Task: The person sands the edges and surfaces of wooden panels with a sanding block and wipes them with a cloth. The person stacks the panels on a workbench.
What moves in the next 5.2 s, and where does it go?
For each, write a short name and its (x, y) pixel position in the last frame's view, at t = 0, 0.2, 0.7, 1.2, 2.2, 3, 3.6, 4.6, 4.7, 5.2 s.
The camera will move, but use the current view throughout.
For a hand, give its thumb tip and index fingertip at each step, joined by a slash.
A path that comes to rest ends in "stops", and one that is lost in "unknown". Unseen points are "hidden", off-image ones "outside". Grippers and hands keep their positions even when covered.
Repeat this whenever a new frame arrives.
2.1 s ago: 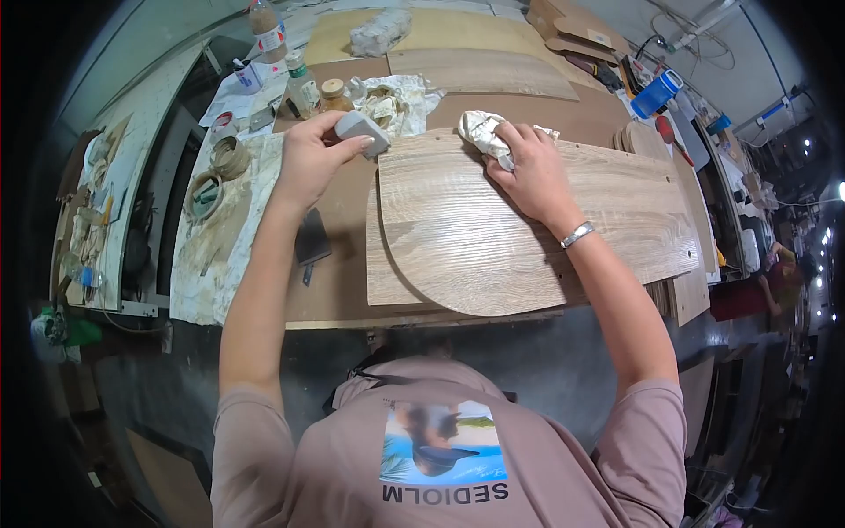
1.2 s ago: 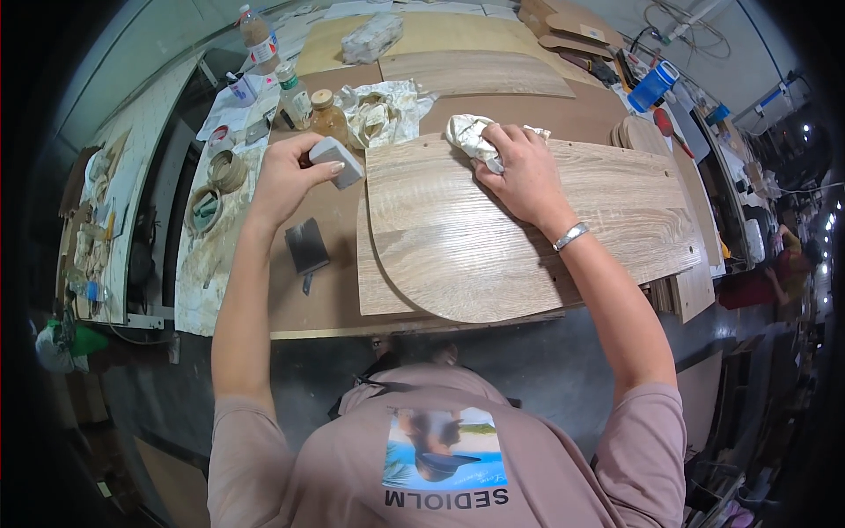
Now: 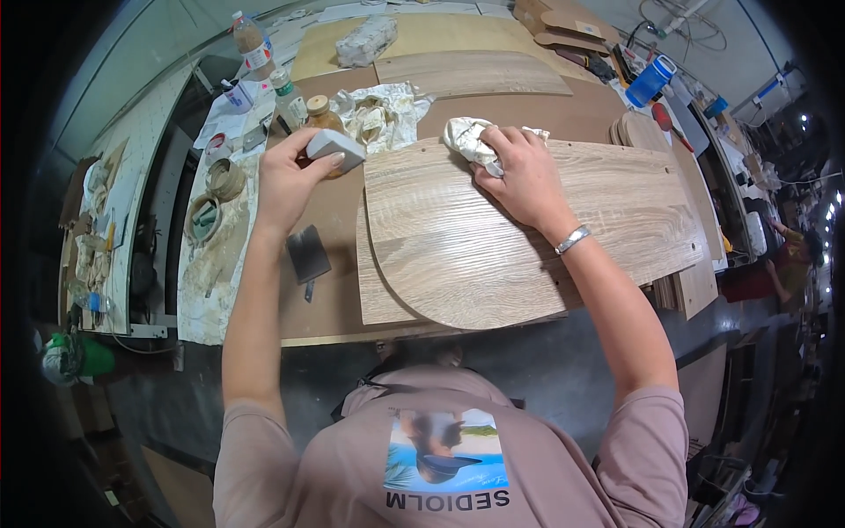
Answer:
gray sanding block: (337, 150) (337, 142) (437, 350) (429, 340) (436, 335) (208, 267) hidden hidden hidden hidden
stained white wiping cloth: (474, 141) (470, 144) (469, 139) (463, 137) (463, 136) (488, 324) (431, 306) (668, 189) (589, 162) (640, 113)
wooden panel with rounded corner: (528, 231) (525, 233) (520, 231) (519, 232) (523, 232) (519, 230) (519, 230) (561, 224) (557, 221) (617, 222)
left hand: (335, 156)/(334, 140) (339, 148)/(336, 132) (442, 359)/(434, 338) (420, 346)/(428, 324) (421, 344)/(439, 320) (212, 270)/(205, 267) (395, 207)/(411, 157) (477, 251)/(486, 173) (468, 257)/(476, 180) (545, 183)/(503, 122)
right hand: (478, 168)/(488, 143) (475, 170)/(484, 145) (473, 161)/(482, 136) (470, 160)/(479, 131) (468, 159)/(474, 126) (506, 347)/(505, 342) (440, 340)/(418, 308) (659, 205)/(662, 195) (604, 187)/(605, 163) (651, 150)/(639, 126)

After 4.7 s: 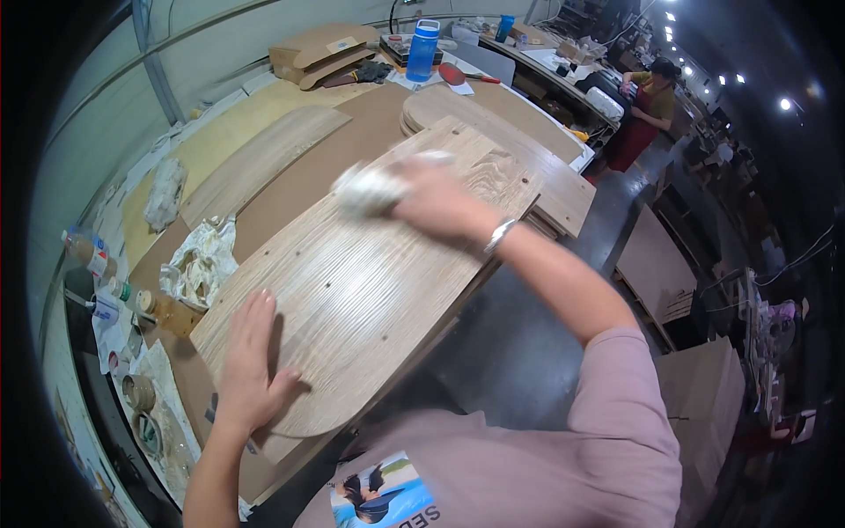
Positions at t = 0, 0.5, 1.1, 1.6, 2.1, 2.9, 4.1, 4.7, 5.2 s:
stained white wiping cloth: (372, 189) (391, 105) (419, 260) (450, 403) (472, 312) (506, 198) (560, 146) (600, 184) (563, 244)
wooden panel with rounded corner: (370, 271) (429, 226) (373, 266) (376, 248) (474, 189) (527, 161) (504, 164) (496, 162) (506, 160)
left hand: (305, 368)/(271, 299) (306, 274)/(251, 240) (201, 356)/(186, 340) (422, 371)/(420, 359) (437, 239)/(439, 260) (503, 145)/(502, 153) (628, 179)/(635, 151) (652, 212)/(661, 185) (648, 218)/(656, 191)
right hand: (400, 201)/(390, 176) (422, 131)/(403, 115) (423, 117)/(437, 132) (454, 91)/(467, 103) (583, 154)/(582, 171) (624, 178)/(618, 191) (586, 193)/(593, 192) (575, 191)/(578, 188) (579, 192)/(581, 186)

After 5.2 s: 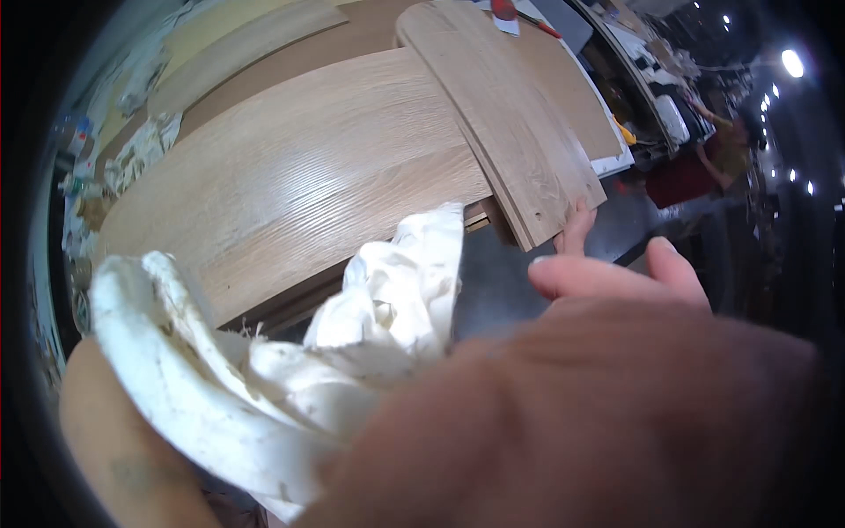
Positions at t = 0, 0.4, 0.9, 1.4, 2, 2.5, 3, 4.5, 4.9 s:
gray sanding block: hidden hidden hidden hidden (104, 395) (130, 379) (100, 362) (100, 222) (125, 179)
stained white wiping cloth: (317, 356) (380, 273) (298, 241) (196, 312) (242, 203) (171, 223) (149, 237) (131, 247) (121, 280)
wooden panel with rounded corner: (508, 119) (491, 121) (503, 110) (489, 77) stops
wooden panel with rounded corner: (297, 178) (297, 178) (297, 178) (297, 178) (297, 178) (297, 178) (248, 219) (243, 228) (229, 227)
left hand: (581, 378)/(642, 336) (407, 363)/(421, 296) (229, 100)/(255, 76) (169, 310)/(156, 283) (109, 411)/(105, 401) (135, 389)/(124, 386) (101, 377)/(84, 350) (99, 236)/(94, 213) (118, 196)/(121, 169)
right hand: (580, 194)/(587, 188) (570, 187)/(580, 183) (585, 170)/(601, 162) (343, 210)/(316, 156) (228, 174)/(217, 131) (144, 166)/(140, 152) (153, 247)/(150, 228) (141, 256)/(137, 249) (133, 299)/(121, 269)

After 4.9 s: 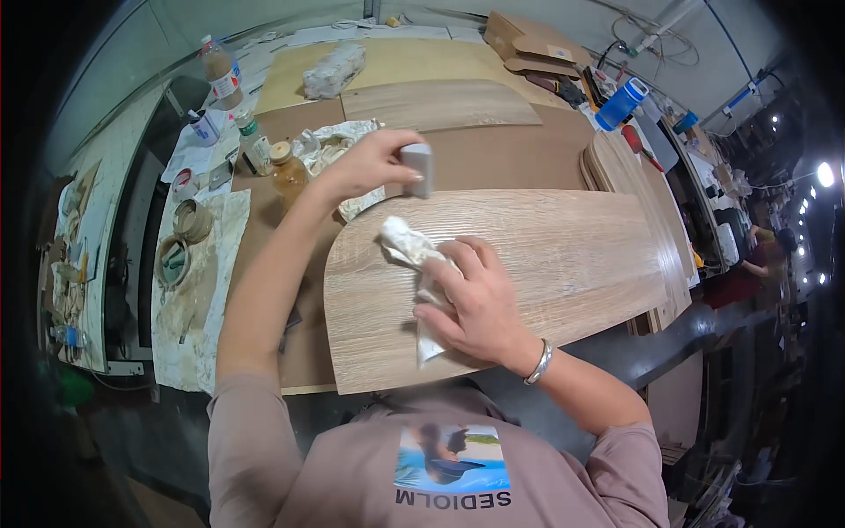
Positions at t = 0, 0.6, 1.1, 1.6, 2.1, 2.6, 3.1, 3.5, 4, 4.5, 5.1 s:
gray sanding block: (417, 169) (530, 175) (497, 169) (553, 167) (608, 180) (640, 210) (663, 271) (669, 295) (641, 328) (551, 350) (483, 370)
stained white wiping cloth: (422, 271) (467, 296) (425, 317) (423, 316) (393, 313) (379, 316) (366, 311) (368, 308) (392, 298) (399, 310) (231, 304)
wooden panel with rounded corner: (495, 271) (499, 272) (490, 274) (506, 266) (534, 272) (530, 268) (530, 267) (536, 264) (558, 272) (553, 292) (482, 327)
left hand: (414, 182)/(421, 158) (470, 317)/(493, 258) (425, 345)/(440, 309) (419, 342)/(435, 307) (389, 335)/(395, 305) (374, 330)/(376, 296) (361, 327)/(364, 291) (360, 313)/(366, 278) (381, 310)/(391, 273) (377, 296)/(385, 260) (219, 318)/(220, 269)
right hand: (432, 297)/(440, 262) (520, 189)/(527, 176) (488, 186)/(502, 180) (550, 180)/(556, 180) (616, 188)/(619, 183) (638, 214)/(635, 202) (658, 279)/(659, 265) (666, 306)/(669, 294) (640, 324)/(652, 314) (541, 347)/(564, 335) (472, 374)/(492, 363)

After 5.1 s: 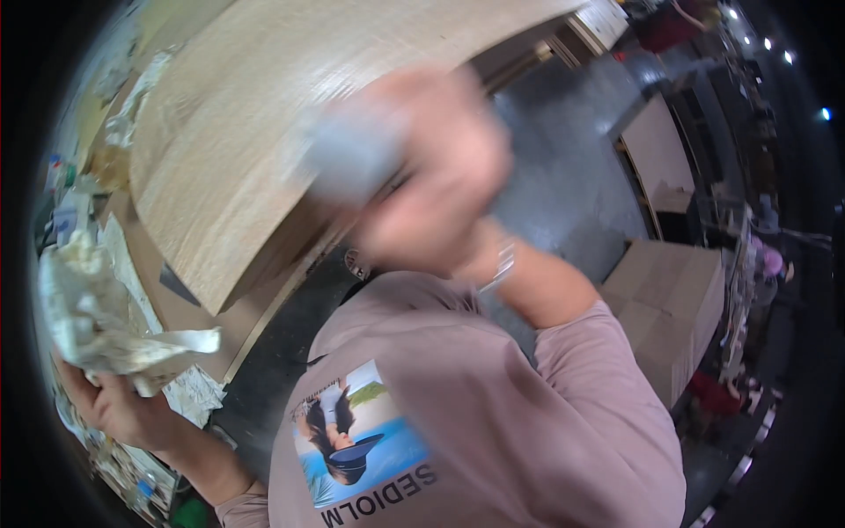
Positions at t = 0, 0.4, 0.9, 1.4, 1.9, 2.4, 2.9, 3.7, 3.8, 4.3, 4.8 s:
gray sanding block: (351, 154) (636, 185) (678, 181) (674, 118) (671, 65) outside (292, 209) (196, 425) (194, 422) (191, 473) (239, 457)
stained white wiping cloth: (106, 323) (367, 155) (538, 44) (579, 29) (459, 56) (187, 375) (338, 229) (249, 389) (251, 388) (236, 423) (284, 407)
wooden panel with rounded corner: (291, 92) (365, 39) outside outside outside (366, 29) (338, 30) (376, 42) (384, 33) (417, 2) (318, 21)
left hand: (105, 347)/(78, 305) (309, 159)/(385, 100) (527, 31)/(561, 12) (563, 3)/(599, 5) (441, 78)/(467, 48) (207, 386)/(183, 375) (317, 270)/(251, 245) (220, 448)/(195, 451) (217, 445)/(192, 446) (216, 487)/(207, 492) (268, 484)/(246, 485)
right hand: (336, 170)/(345, 131) (628, 176)/(637, 173) (672, 171)/(676, 170) (669, 113)/(672, 113) (660, 59)/(667, 56) outside (440, 130)/(376, 32) (469, 99)/(433, 50) (467, 91)/(437, 49) outside outside

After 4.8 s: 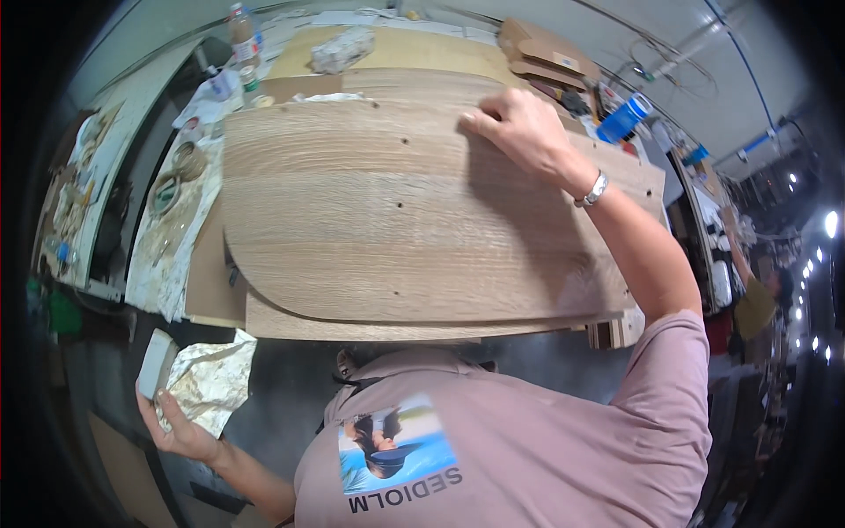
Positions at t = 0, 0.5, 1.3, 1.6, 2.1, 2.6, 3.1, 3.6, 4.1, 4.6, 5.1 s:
gray sanding block: (157, 364) (258, 316) (178, 214) (179, 218) (180, 214) (161, 153) (300, 114) (299, 168) (309, 152) (321, 135) (278, 137)
stained white wiping cloth: (211, 380) (268, 364) (167, 351) (177, 352) (174, 340) (188, 313) (238, 300) (255, 372) (246, 366) (263, 297) (273, 308)
wooden panel with rounded corner: (429, 211) (384, 200) (384, 200) (384, 200) (384, 200) (384, 200) (384, 200) (384, 200) (384, 200) (387, 238) (388, 244)
left hand: (156, 395)/(140, 378) (256, 352)/(227, 314) (160, 349)/(154, 339) (173, 350)/(169, 342) (170, 336)/(166, 326) (177, 304)/(178, 290) (219, 278)/(223, 265) (239, 363)/(229, 350) (237, 359)/(226, 347) (291, 321)/(284, 291) (296, 329)/(291, 300)
right hand: (463, 116)/(491, 132) (339, 280)/(293, 236) (181, 214)/(183, 208) (183, 220)/(184, 216) (181, 215)/(185, 210) (163, 155)/(169, 153) (294, 119)/(298, 113) (305, 149)/(307, 167) (307, 151)/(311, 155) (311, 129)/(323, 135) (273, 146)/(294, 145)

